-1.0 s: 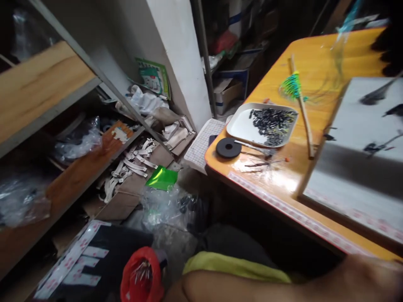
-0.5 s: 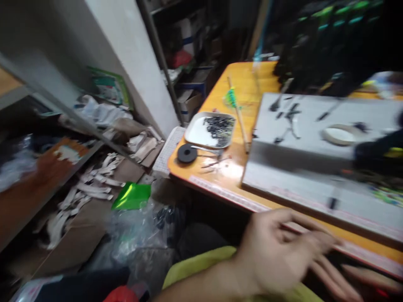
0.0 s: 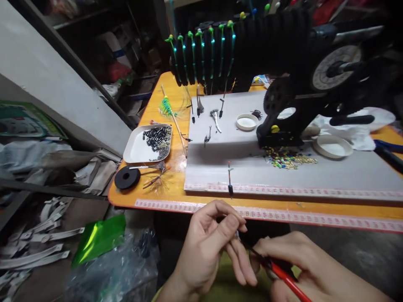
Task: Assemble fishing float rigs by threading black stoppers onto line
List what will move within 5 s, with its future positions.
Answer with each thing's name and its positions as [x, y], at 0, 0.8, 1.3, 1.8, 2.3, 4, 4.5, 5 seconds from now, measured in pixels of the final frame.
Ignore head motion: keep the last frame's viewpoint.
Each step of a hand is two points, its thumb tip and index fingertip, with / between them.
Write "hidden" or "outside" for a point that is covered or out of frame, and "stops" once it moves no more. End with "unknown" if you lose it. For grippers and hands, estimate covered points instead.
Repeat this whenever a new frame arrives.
red-handled scissors: hidden [279, 270] [347, 250] outside outside hidden hidden hidden
fishing line rig with black float holder: [230, 190] [233, 188] [235, 194] [235, 196] hidden [208, 195] hidden hidden
left hand: [237, 214]/[244, 226] [238, 210]/[247, 222] [239, 224]/[248, 239] [241, 235]/[251, 248] [230, 204]/[232, 222] unknown

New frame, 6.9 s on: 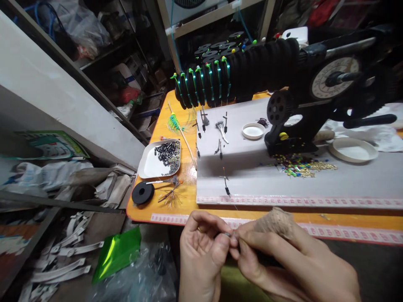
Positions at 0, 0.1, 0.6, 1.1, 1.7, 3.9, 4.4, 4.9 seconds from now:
fishing line rig with black float holder: [227, 190] [237, 188] [234, 190] [235, 189] [236, 189] hidden hidden [250, 178]
small brass swivel: hidden hidden hidden hidden hidden hidden [319, 170] [314, 202]
right hand: [245, 238]/[237, 246] [245, 239]/[237, 247] [244, 240]/[235, 248] [244, 241]/[235, 252] [244, 240]/[235, 246] [331, 174]/[324, 173] [328, 170]/[319, 174] [321, 203]/[318, 207]

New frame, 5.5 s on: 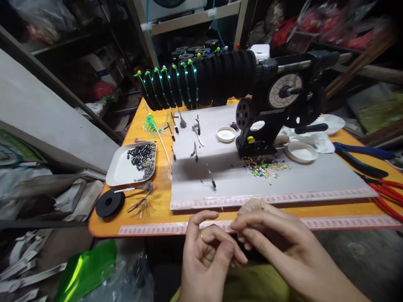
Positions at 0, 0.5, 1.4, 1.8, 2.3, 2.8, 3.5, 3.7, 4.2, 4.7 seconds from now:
fishing line rig with black float holder: [213, 184] [218, 191] [202, 188] [195, 189] [207, 202] [217, 205] [218, 206] [212, 206] [221, 202] [230, 205]
small brass swivel: [232, 228] [236, 244] [231, 254] [230, 252] [230, 250] [230, 248] hidden hidden hidden hidden
left hand: [232, 238]/[215, 218] [239, 255]/[219, 216] [222, 255]/[212, 235] [228, 255]/[231, 254] [223, 242]/[229, 245] [229, 253]/[213, 234] [234, 257]/[225, 238] [224, 256]/[238, 266] [209, 229]/[195, 238] [249, 231]/[273, 211]
right hand: [245, 226]/[232, 234] [234, 242]/[238, 246] [234, 252]/[225, 249] [242, 249]/[234, 263] [240, 246]/[239, 250] [231, 236]/[240, 239] [232, 235]/[243, 242] [232, 232]/[238, 239] [247, 238]/[244, 236] [270, 237]/[280, 230]

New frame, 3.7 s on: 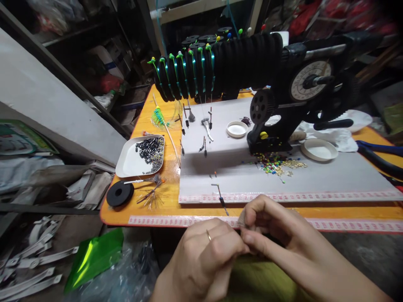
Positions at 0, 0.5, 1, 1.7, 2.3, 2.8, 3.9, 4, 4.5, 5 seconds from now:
fishing line rig with black float holder: [222, 201] [234, 197] [243, 200] [217, 199] hidden hidden hidden hidden hidden hidden
left hand: [235, 251]/[251, 261] [220, 224]/[208, 231] [263, 228]/[297, 208] [233, 220]/[244, 227] [234, 207]/[238, 213] [246, 210]/[250, 216] [233, 209]/[247, 209] [232, 213]/[248, 207] [234, 202]/[229, 206] [228, 202]/[226, 207]
right hand: [243, 228]/[249, 235] [259, 235]/[258, 233] [285, 235]/[299, 229] [268, 219]/[260, 220] [260, 223]/[250, 230] [265, 222]/[263, 238] [251, 206]/[251, 217] [249, 208]/[251, 215] [242, 202]/[225, 199] [243, 207]/[233, 205]

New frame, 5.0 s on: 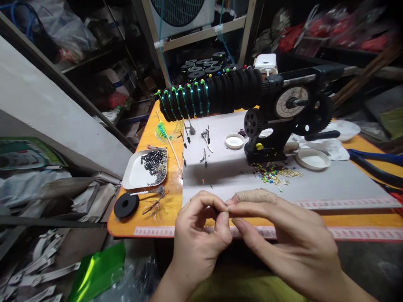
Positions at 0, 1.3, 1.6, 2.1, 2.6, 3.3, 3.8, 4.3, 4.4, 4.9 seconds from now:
fishing line rig with black float holder: hidden hidden hidden hidden hidden [222, 189] [232, 190] [238, 188] [239, 194] [249, 191]
left hand: [227, 211]/[225, 216] [228, 221]/[231, 223] [234, 225]/[233, 228] [227, 218]/[229, 221] [225, 216]/[230, 220] [219, 206]/[225, 210] [227, 204]/[233, 204] [228, 202]/[234, 204] [228, 203]/[234, 204] [229, 205]/[234, 205]
right hand: [240, 216]/[230, 213] [241, 217]/[236, 224] [236, 216]/[233, 226] [242, 220]/[233, 214] [250, 217]/[239, 218] [243, 206]/[238, 207] [252, 206]/[250, 204] [257, 204]/[255, 205] [258, 205]/[257, 206] [263, 204]/[262, 207]

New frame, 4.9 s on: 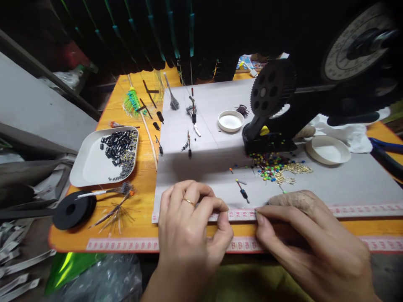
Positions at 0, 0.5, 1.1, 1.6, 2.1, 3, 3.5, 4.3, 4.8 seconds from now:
fishing line rig with black float holder: [244, 194] [248, 194] [247, 194] [247, 193] [247, 193] [247, 206] [258, 254] [249, 232] [241, 223]
small brass swivel: hidden hidden hidden hidden hidden hidden hidden outside [290, 284]
left hand: [216, 210]/[222, 212] [215, 209]/[222, 213] [215, 209]/[222, 213] [213, 210]/[221, 215] [214, 210]/[219, 214] [228, 249]/[252, 272] [301, 287]/outside outside/[337, 301] [293, 287]/[316, 278]
right hand: [262, 212]/[260, 218] [264, 212]/[265, 219] [264, 215]/[262, 219] [263, 215]/[262, 219] [263, 214]/[262, 218] [284, 235]/[285, 242] outside [297, 297]/outside [323, 296]/outside

